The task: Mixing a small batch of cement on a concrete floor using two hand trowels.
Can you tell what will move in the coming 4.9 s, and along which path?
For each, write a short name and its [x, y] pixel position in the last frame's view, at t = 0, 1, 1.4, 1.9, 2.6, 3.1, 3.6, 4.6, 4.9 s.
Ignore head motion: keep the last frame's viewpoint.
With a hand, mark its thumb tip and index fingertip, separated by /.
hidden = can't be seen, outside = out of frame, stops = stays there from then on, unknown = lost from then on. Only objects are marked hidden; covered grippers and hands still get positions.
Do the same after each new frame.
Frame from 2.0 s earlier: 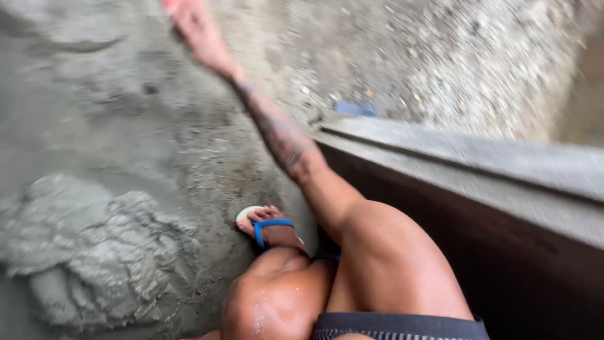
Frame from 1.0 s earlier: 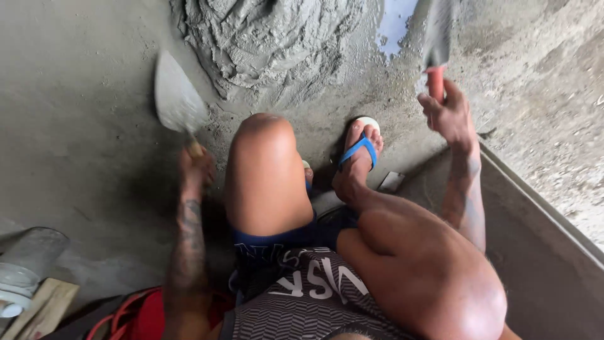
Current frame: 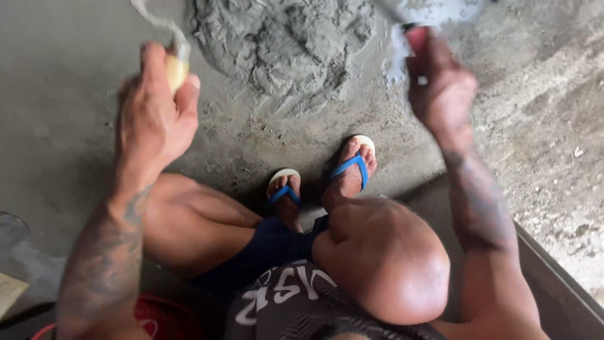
pointed masonry trowel with wooden handle: [156, 21] [219, 103] [287, 89] [269, 38] [303, 107] [288, 60] [282, 87] [253, 95] [272, 104]
narrow trowel with red handle: [406, 24] [381, 43] [340, 81] [345, 17] [451, 17] [366, 106] [380, 60] [391, 40] [326, 21]
left hand: [191, 84]/[175, 69] [251, 164]/[238, 149] [310, 127]/[303, 126] [278, 84]/[266, 67] [290, 138]/[281, 127] [274, 112]/[265, 112] [272, 120]/[260, 114] [290, 145]/[284, 149] [298, 134]/[290, 135]
right hand: [412, 54]/[419, 37] [397, 87]/[399, 75] [346, 105]/[338, 106] [358, 63]/[367, 39] [453, 51]/[449, 61] [391, 113]/[406, 108] [404, 79]/[417, 88] [404, 72]/[385, 87] [342, 44]/[336, 63]

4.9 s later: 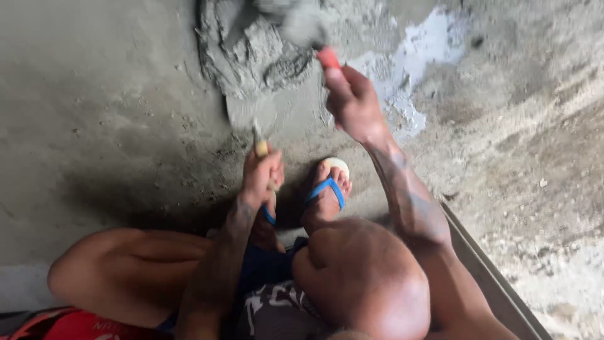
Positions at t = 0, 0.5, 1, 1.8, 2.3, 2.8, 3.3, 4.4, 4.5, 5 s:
pointed masonry trowel with wooden handle: [253, 113] [254, 37] [290, 68] [269, 67] [222, 48] [250, 71] outside outside outside outside
narrow trowel with red handle: [313, 38] [363, 17] [360, 22] [346, 55] [346, 64] [346, 66] [418, 49] outside outside outside
left hand: [278, 147]/[270, 147] [270, 93]/[261, 83] [267, 134]/[267, 118] [260, 134]/[259, 117] [226, 129]/[223, 116] [246, 139]/[245, 130] [153, 56]/[149, 61] outside outside outside
right hand: [328, 64]/[321, 82] [378, 60]/[361, 72] [376, 67]/[352, 74] [367, 96]/[346, 105] [372, 106]/[358, 115] [356, 117]/[371, 104] [414, 103]/[416, 94] outside outside [441, 38]/[424, 56]

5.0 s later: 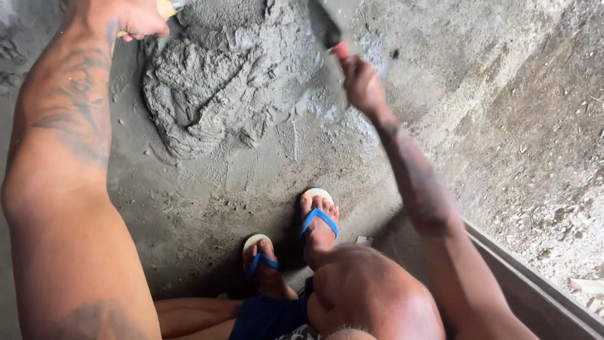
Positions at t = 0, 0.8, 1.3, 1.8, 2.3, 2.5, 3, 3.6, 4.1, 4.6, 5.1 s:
pointed masonry trowel with wooden handle: [175, 7] [102, 144] [146, 92] [152, 108] [97, 105] [104, 121] [110, 94] [144, 95] outside [181, 86] [151, 86]
narrow trowel with red handle: [328, 31] [317, 55] [239, 39] [274, 54] [265, 54] [276, 52] [291, 46] [306, 53] [316, 48] [290, 83] outside
left hand: [163, 33]/[149, 31] [138, 211]/[128, 199] [184, 147]/[176, 146] [178, 178]/[167, 162] [147, 149]/[138, 143] [141, 172]/[138, 165] [144, 135]/[137, 141] [144, 163]/[135, 150] [146, 23]/[141, 19] [133, 141]/[138, 130] [171, 172]/[164, 154]
right hand: [351, 62]/[345, 79] [339, 101]/[334, 87] [266, 58]/[264, 68] [299, 102]/[300, 85] [295, 95]/[288, 88] [307, 94]/[298, 89] [318, 89]/[309, 90] [328, 93]/[319, 92] [334, 85]/[328, 92] [310, 130]/[313, 117] [282, 49]/[293, 35]

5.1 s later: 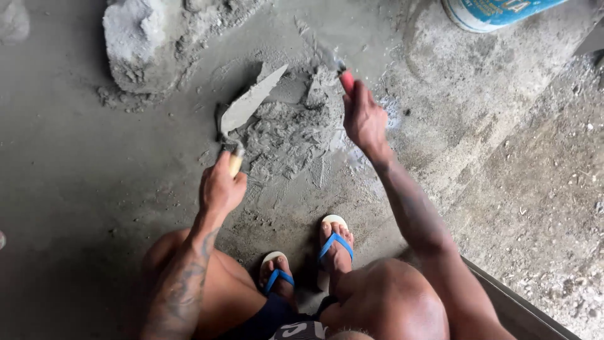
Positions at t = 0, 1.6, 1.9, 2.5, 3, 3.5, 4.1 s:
pointed masonry trowel with wooden handle: [242, 111] hidden [323, 35] [253, 144] [243, 172] [292, 169] [186, 188]
narrow trowel with red handle: [335, 61] [446, 106] [449, 106] [470, 128] [599, 144] [522, 57] [433, 92]
right hand: [340, 97]/[348, 89] [468, 123]/[465, 134] [465, 117]/[458, 139] [493, 147]/[488, 157] outside [535, 121]/[532, 112] [463, 126]/[465, 153]

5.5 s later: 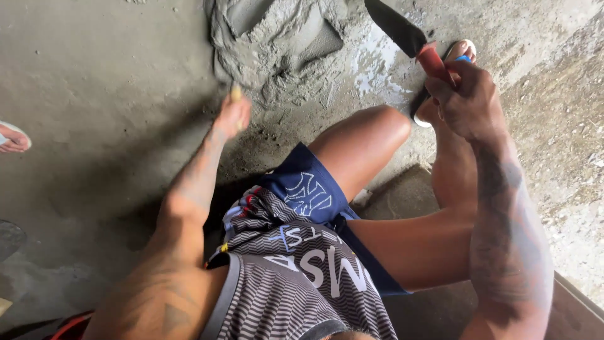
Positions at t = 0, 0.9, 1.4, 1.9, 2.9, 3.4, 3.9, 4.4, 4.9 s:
pointed masonry trowel with wooden handle: [241, 61] [227, 117] [256, 22] [237, 140] [242, 105] [244, 149] [313, 69] [259, 32] [293, 94]
narrow trowel with red handle: [411, 38] [436, 23] [419, 22] [429, 34] [457, 52] [456, 78] [457, 66] [460, 56] [454, 55]
left hand: [244, 93]/[242, 108] [247, 158]/[243, 164] [270, 79]/[261, 71] [248, 175]/[248, 177] [241, 149]/[237, 145] [229, 153]/[203, 155] [299, 83]/[289, 93] [253, 76]/[250, 51] [284, 132]/[278, 131]
right hand: [433, 82]/[435, 86] [449, 76]/[449, 73] [444, 69]/[449, 53] [446, 74]/[451, 72] [466, 79]/[459, 68] [448, 87]/[458, 90] [452, 86]/[463, 76] [456, 78]/[467, 64] [458, 89]/[465, 76]

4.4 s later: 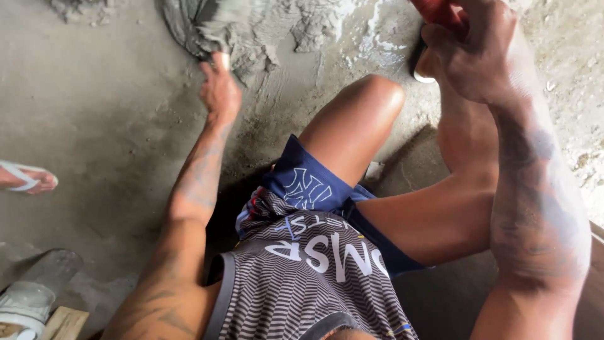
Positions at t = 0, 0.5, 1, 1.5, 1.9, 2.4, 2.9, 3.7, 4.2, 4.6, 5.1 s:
pointed masonry trowel with wooden handle: [224, 33] [275, 88] [308, 22] [232, 24] [201, 94] [208, 38] [171, 117] [191, 69] [237, 35] [231, 41] [212, 71]
narrow trowel with red handle: [432, 9] [427, 9] [446, 13] outside outside outside outside outside outside outside outside
left hand: [231, 79]/[219, 55] [275, 130]/[269, 129] [308, 55]/[304, 52] [242, 74]/[235, 57] [223, 143]/[217, 131] [235, 91]/[220, 74] [204, 148]/[198, 153] [199, 128]/[192, 121] [255, 80]/[249, 74] [233, 79]/[225, 58] [229, 88]/[231, 107]
right hand: [434, 36]/[443, 17] [439, 48]/[446, 30] [446, 35]/[455, 24] [430, 31]/[438, 10] [434, 32]/[439, 12] [427, 36]/[439, 25] [425, 41]/[431, 28] [438, 33]/[447, 3] [439, 40]/[447, 11] [443, 27]/outside [439, 42]/[448, 11]

